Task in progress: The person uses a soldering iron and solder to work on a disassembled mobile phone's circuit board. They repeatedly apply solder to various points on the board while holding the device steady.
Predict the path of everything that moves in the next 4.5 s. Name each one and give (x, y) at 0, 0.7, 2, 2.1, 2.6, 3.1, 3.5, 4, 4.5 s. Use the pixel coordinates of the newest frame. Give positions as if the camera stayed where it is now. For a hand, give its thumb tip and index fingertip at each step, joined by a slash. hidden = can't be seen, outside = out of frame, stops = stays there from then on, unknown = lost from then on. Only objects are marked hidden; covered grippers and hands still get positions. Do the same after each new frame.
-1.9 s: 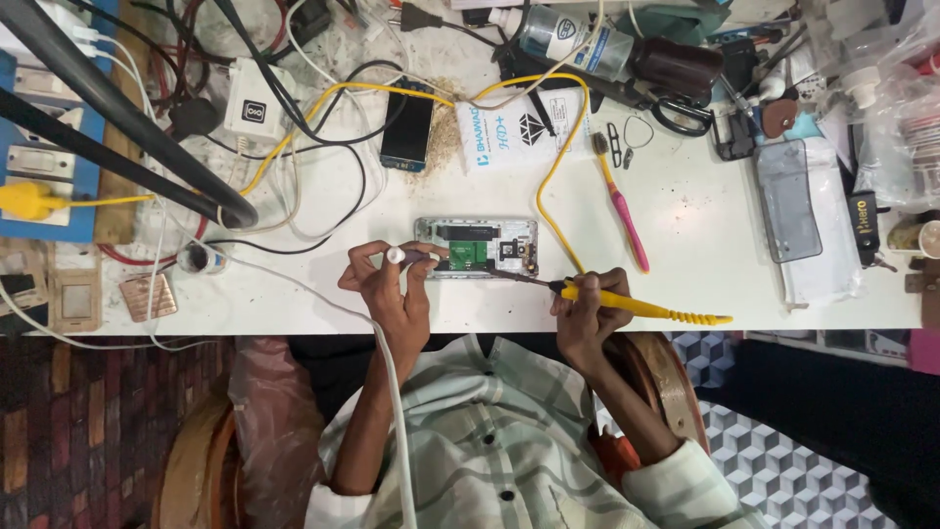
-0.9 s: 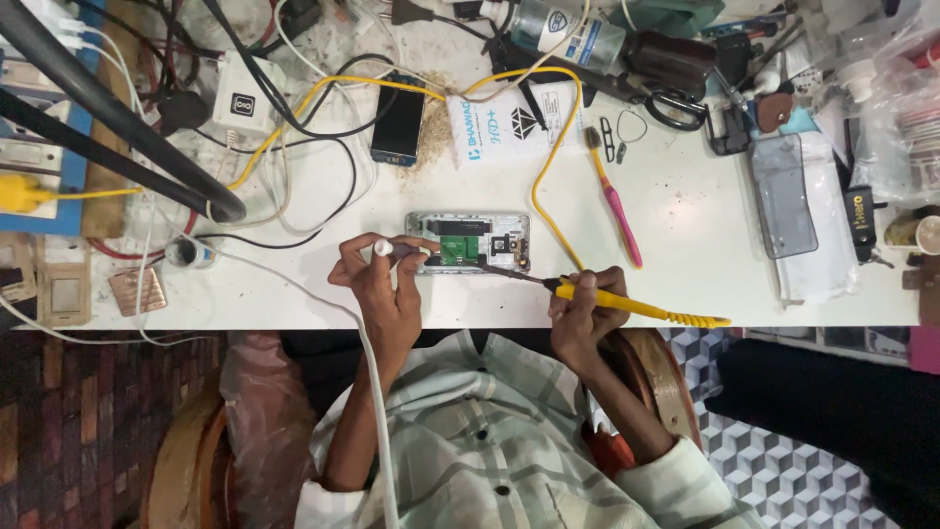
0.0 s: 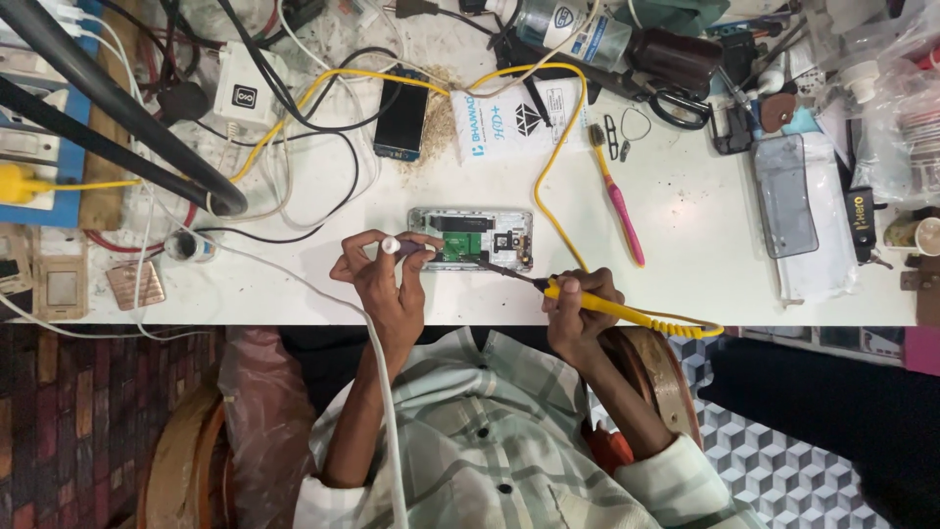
yellow soldering iron: (590, 301) (598, 293) (603, 286) (602, 288) (605, 291) (604, 288) (586, 305) (582, 288) (580, 263)
purple pen-shaped tool with white cable: (404, 247) (401, 244) (404, 246) (403, 246) (403, 246) (403, 244) (412, 244) (422, 251) (428, 255)
right hand: (573, 277)/(572, 287) (580, 273)/(578, 279) (591, 265)/(586, 277) (591, 266)/(585, 278) (594, 268)/(586, 279) (591, 265)/(586, 278) (566, 275)/(571, 289) (573, 257)/(549, 246) (554, 242)/(537, 240)

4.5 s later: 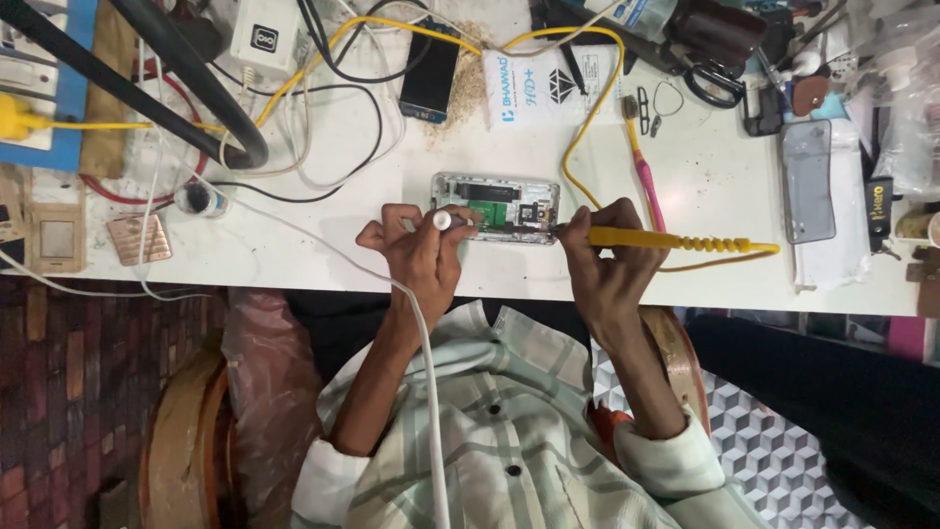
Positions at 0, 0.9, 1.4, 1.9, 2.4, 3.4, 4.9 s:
yellow soldering iron: (617, 237) (680, 240) (664, 239) (640, 256) (626, 257) (626, 266) (633, 258)
purple pen-shaped tool with white cable: (451, 220) (441, 229) (457, 239) (445, 230) (442, 231) (409, 217) (445, 232)
left hand: (449, 225)/(461, 206) (455, 229)/(462, 234) (458, 232)/(475, 239) (451, 231)/(463, 236) (454, 228)/(466, 237) (428, 212)/(431, 205) (446, 224)/(459, 219)
right hand: (588, 214)/(575, 210) (712, 221)/(687, 232) (689, 228)/(660, 225) (640, 238)/(625, 238) (616, 241)/(601, 235) (619, 251)/(606, 245) (612, 265)/(628, 241)

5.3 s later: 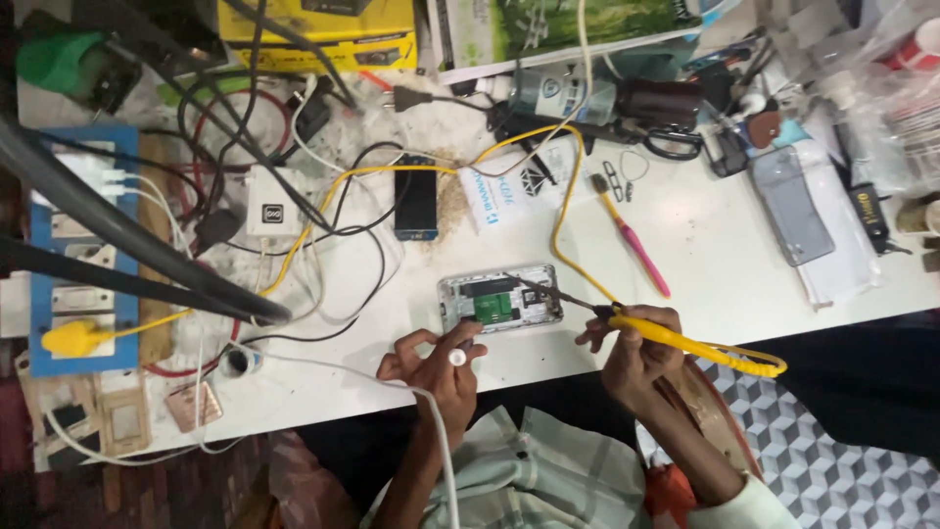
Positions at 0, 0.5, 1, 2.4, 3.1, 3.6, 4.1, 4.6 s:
left hand: (462, 342)/(470, 323) (469, 349)/(478, 342) (468, 351)/(477, 352) (473, 350)/(476, 346) (470, 350)/(474, 346) (471, 353)/(482, 351) (468, 357)/(475, 358) (466, 355)/(475, 356)

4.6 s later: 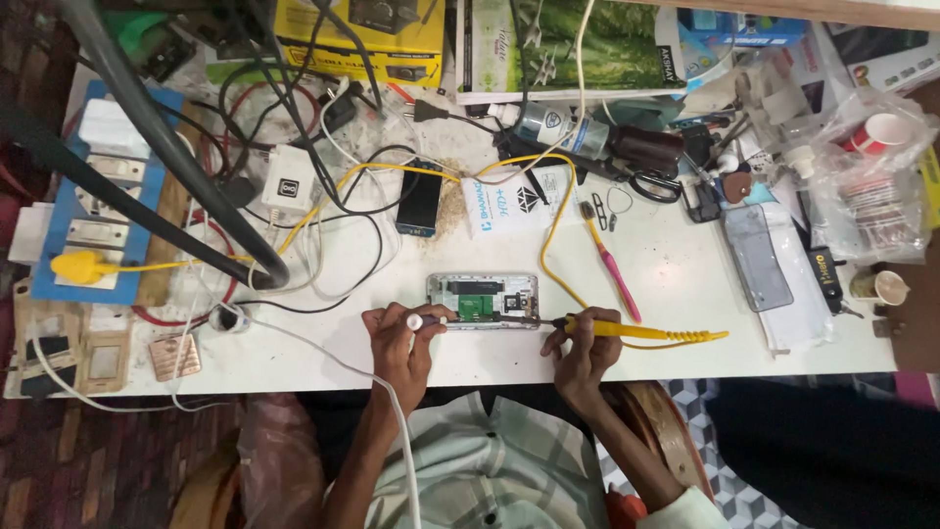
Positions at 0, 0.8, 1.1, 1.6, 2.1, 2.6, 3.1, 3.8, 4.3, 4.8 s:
yellow soldering iron: (602, 328) (600, 334) (600, 336) (594, 334) (590, 336) (588, 335) (587, 332) (587, 343) (584, 346) (583, 350)
purple pen-shaped tool with white cable: (425, 322) (425, 323) (425, 324) (422, 323) (419, 325) (418, 324) (420, 317) (420, 328) (434, 338) (438, 352)
left hand: (431, 322)/(439, 323) (434, 325)/(443, 324) (435, 323)/(445, 329) (435, 321)/(437, 326) (429, 325)/(435, 330) (431, 323)/(434, 329) (431, 320)/(436, 324) (430, 325)/(433, 329) (434, 337)/(441, 332) (445, 341)/(451, 342)
right hand: (589, 318)/(581, 319) (584, 325)/(579, 326) (584, 326)/(579, 328) (571, 320)/(570, 325) (570, 320)/(571, 326) (568, 319)/(569, 326) (563, 322)/(564, 325) (563, 328)/(565, 333) (554, 344)/(553, 339) (563, 342)/(558, 339)

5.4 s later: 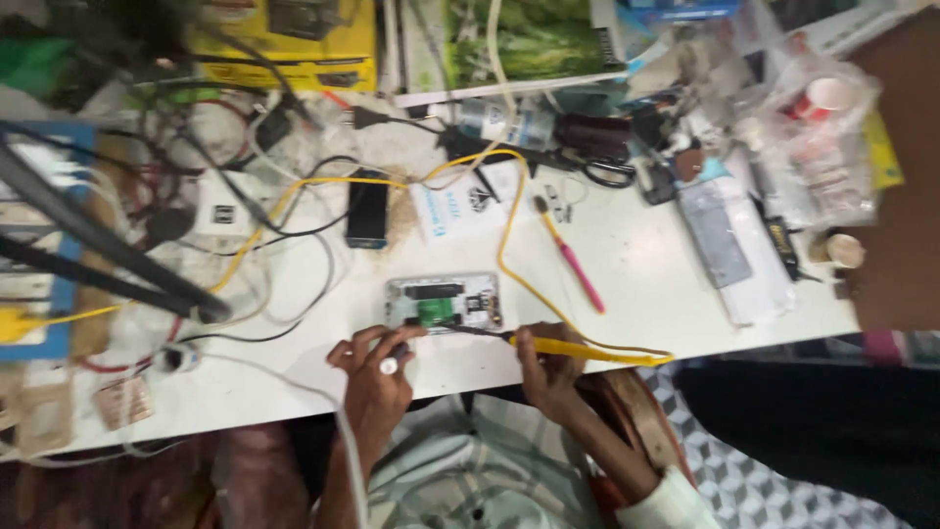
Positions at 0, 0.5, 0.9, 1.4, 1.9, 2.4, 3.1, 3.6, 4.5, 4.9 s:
yellow soldering iron: (549, 345) (553, 343) (578, 325) (575, 322) (578, 324) (583, 328) (582, 329) (574, 336) (557, 364) (553, 358)
purple pen-shaped tool with white cable: (395, 360) (389, 356) (388, 359) (391, 354) (382, 350) (385, 348) (390, 351) (377, 339) stops
left hand: (407, 354)/(420, 339) (401, 348)/(393, 334) (401, 347)/(385, 336) (403, 346)/(390, 332) (396, 345)/(380, 331) (394, 349)/(382, 323) (395, 349)/(389, 324) (385, 341)/(369, 310) stops
right hand: (523, 330)/(526, 336) (525, 330)/(529, 334) (567, 311)/(555, 317) (558, 307)/(553, 313) (557, 307)/(551, 317) (564, 312)/(562, 319) (557, 314)/(558, 316) (559, 321)/(558, 324) (534, 347)/(540, 350) (529, 342)/(534, 345)

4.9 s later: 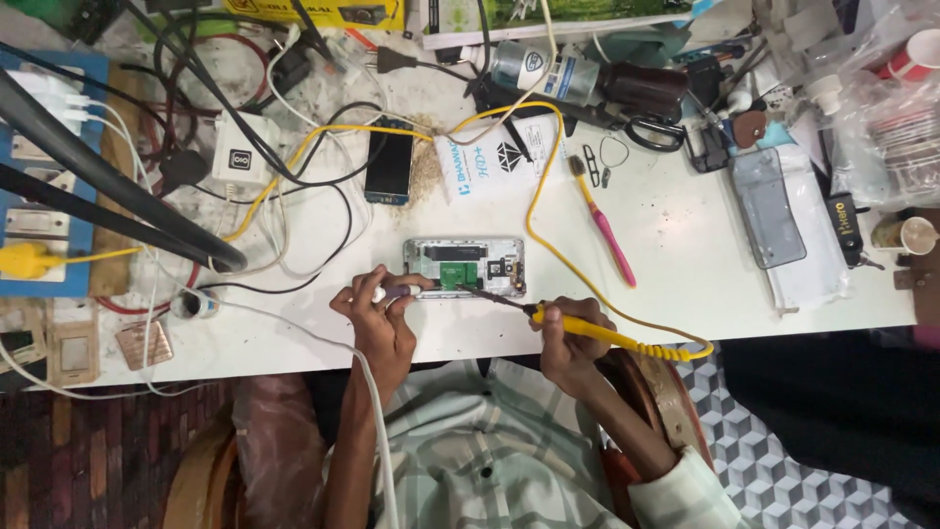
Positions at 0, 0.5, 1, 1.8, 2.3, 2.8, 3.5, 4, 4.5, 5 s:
yellow soldering iron: (576, 325) (586, 319) (580, 319) (550, 337) (547, 342) (537, 345) (536, 358) (538, 300) (545, 319) (541, 331)
purple pen-shaped tool with white cable: (392, 292) (393, 292) (391, 294) (405, 296) (418, 302) (418, 283) (414, 283) (415, 276) (416, 280) (378, 291)
left hand: (401, 294)/(387, 267) (403, 297)/(383, 268) (404, 296)/(382, 270) (413, 296)/(401, 278) (416, 311)/(429, 294) (424, 292)/(421, 266) (423, 292)/(409, 258) (420, 289)/(408, 253) (426, 287)/(409, 250) (399, 299)/(352, 277)
right hand: (551, 306)/(557, 309) (563, 303)/(563, 307) (560, 303)/(559, 308) (528, 326)/(514, 313) (522, 329)/(510, 315) (512, 328)/(515, 311) (501, 338)/(510, 319) (497, 295)/(504, 294) (507, 310)/(502, 292) (500, 311)/(507, 312)

